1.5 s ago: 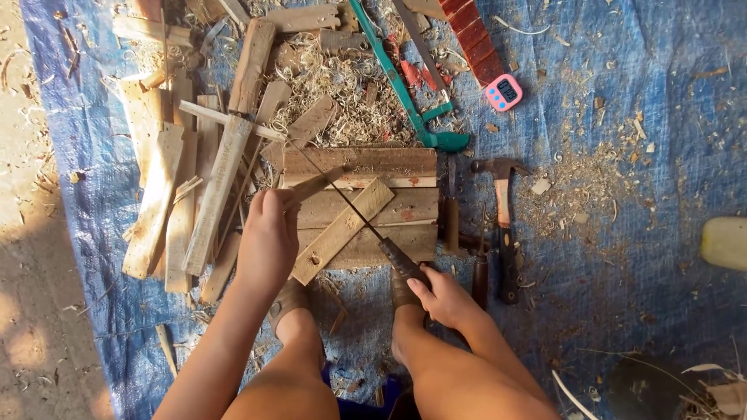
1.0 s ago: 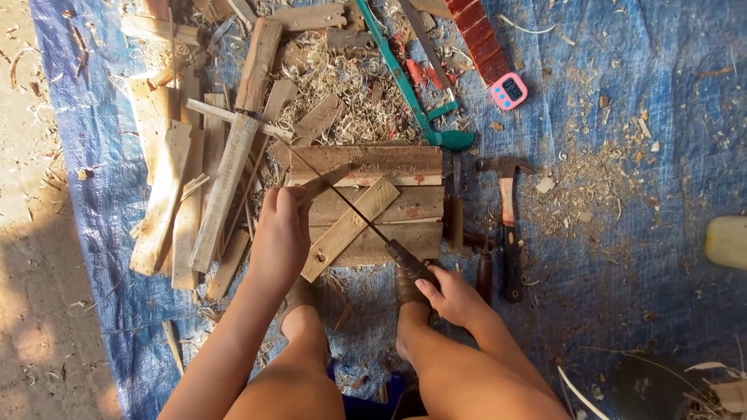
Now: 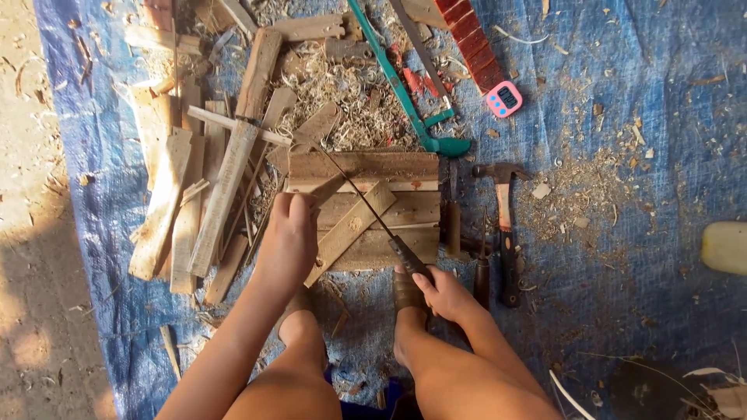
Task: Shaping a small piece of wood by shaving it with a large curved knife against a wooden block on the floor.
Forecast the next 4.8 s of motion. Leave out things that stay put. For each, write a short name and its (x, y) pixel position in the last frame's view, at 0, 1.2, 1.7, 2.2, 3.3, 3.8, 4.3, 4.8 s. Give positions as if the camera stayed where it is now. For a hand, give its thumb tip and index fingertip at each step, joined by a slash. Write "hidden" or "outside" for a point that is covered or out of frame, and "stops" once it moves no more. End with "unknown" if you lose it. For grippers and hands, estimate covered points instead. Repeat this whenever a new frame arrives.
large curved knife with long dark handle: (404, 251) (408, 253) (412, 251) (421, 245) (433, 222) (431, 229) stops
narrow whittled wooden stick: (322, 192) (325, 194) (326, 192) (326, 200) (294, 168) (290, 177) stops
long pale wooden plank: (223, 197) (223, 197) (223, 197) (223, 197) (223, 197) (223, 197) (239, 191) (262, 189)
left hand: (318, 209)/(312, 206) (318, 212)/(310, 206) (319, 212)/(309, 206) (297, 242)/(281, 238) (272, 213)/(285, 218) (218, 252)/(204, 250) (235, 268)/(209, 270) (211, 270)/(184, 270)
right hand: (418, 275)/(421, 274) (422, 277)/(420, 280) (422, 276)/(425, 275) (430, 266)/(426, 282) (441, 244)/(434, 263) (437, 248)/(429, 267) stops

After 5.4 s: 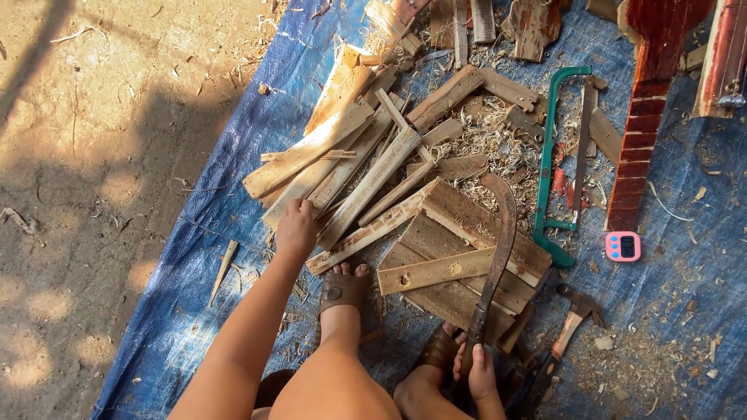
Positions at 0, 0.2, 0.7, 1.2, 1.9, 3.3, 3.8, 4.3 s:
large curved knife with long dark handle: (477, 322) (477, 323) (464, 329) (459, 326) (512, 334) (542, 324) stops
flat wooden slat with two holes: (437, 270) (437, 270) (437, 270) (445, 270) (458, 267) (470, 261) (471, 253) (468, 252)
thin chisel with dark wooden handle: (527, 381) (527, 381) (527, 381) (527, 381) hidden (528, 374) (539, 345) (515, 328)
left hand: (311, 224)/(309, 209) (312, 218)/(304, 211) (428, 271)/(412, 246) (420, 286)/(414, 259) (429, 289)/(419, 260) (439, 284)/(447, 245) (444, 286)/(454, 249) (441, 280)/(459, 252)
right hand: (480, 342)/(461, 352) (479, 344)/(460, 353) (471, 349)/(454, 356) (473, 346)/(455, 358) (523, 358)/(518, 362) (516, 386)/(527, 390) (526, 362)/(534, 347) (513, 346)/(523, 332)

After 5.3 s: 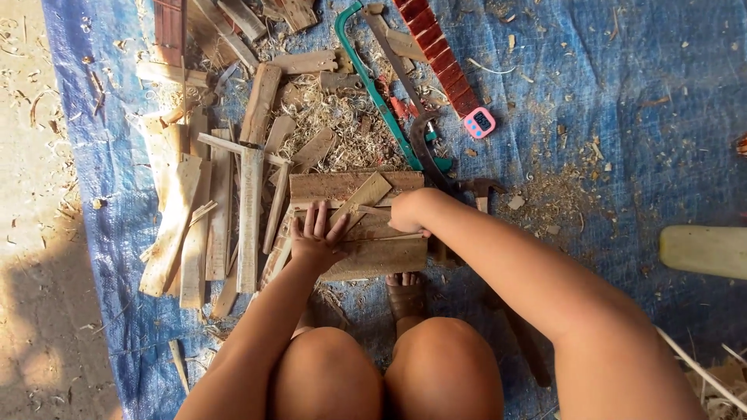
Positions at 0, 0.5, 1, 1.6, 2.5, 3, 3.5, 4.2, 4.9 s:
flat wooden slat with two holes: (354, 209) (352, 204) (352, 198) (370, 206) (371, 204) (372, 203) (373, 203) (374, 204) (364, 190)
thin chisel with dark wooden handle: (399, 215) (391, 217) (395, 213) (410, 211) (415, 216) (412, 217) (407, 224) (407, 224) (402, 217)
left hand: (347, 253)/(343, 216) (350, 251)/(344, 212) (352, 247)/(353, 210) (355, 243)/(364, 211) unknown
right hand: (393, 221)/(415, 231) (384, 226)/(401, 238) (406, 216)/(408, 215) (421, 206)/(432, 222) (420, 215)/(432, 214) (421, 217)/(431, 222) (402, 229)/(420, 249) (411, 230)/(422, 229) (414, 226)/(420, 220)

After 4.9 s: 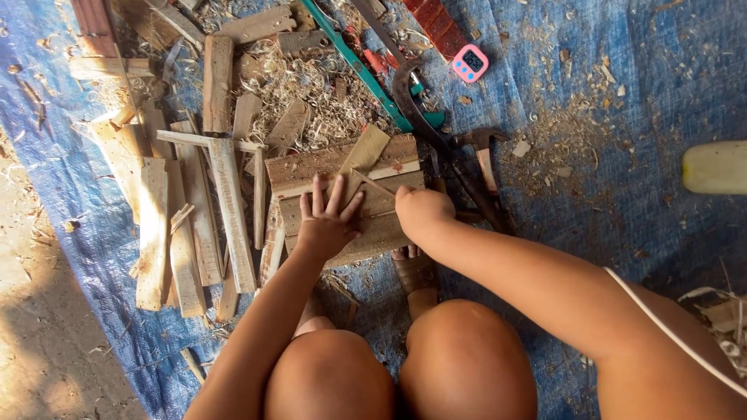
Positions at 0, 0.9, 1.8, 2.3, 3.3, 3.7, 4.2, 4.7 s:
flat wooden slat with two holes: (351, 173) (348, 169) (345, 171) (345, 170) (360, 176) (369, 188) stops
thin chisel with dark wooden handle: (398, 197) (386, 187) (386, 193) (386, 186) (406, 201) (431, 196) (425, 195) (416, 194)
right hand: (413, 205)/(418, 197) (400, 200)/(407, 183) (383, 203)/(404, 213) (395, 191)/(402, 187) (410, 206)/(421, 200) (437, 203)/(451, 197) (423, 197)/(446, 207) (422, 197)/(442, 197)

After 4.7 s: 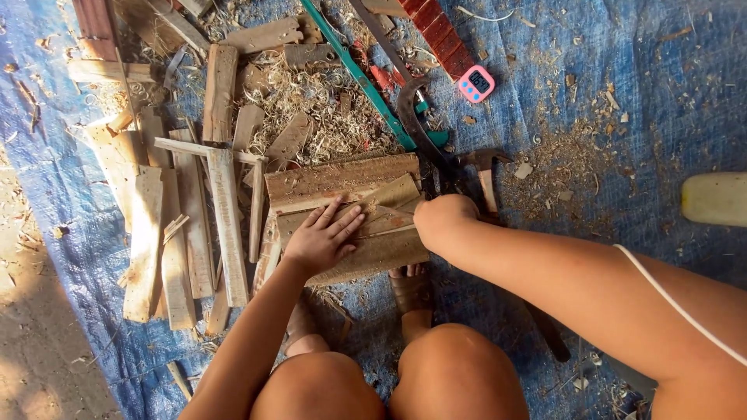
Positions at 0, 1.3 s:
right hand: (424, 220)/(443, 221) (430, 241)/(432, 222)

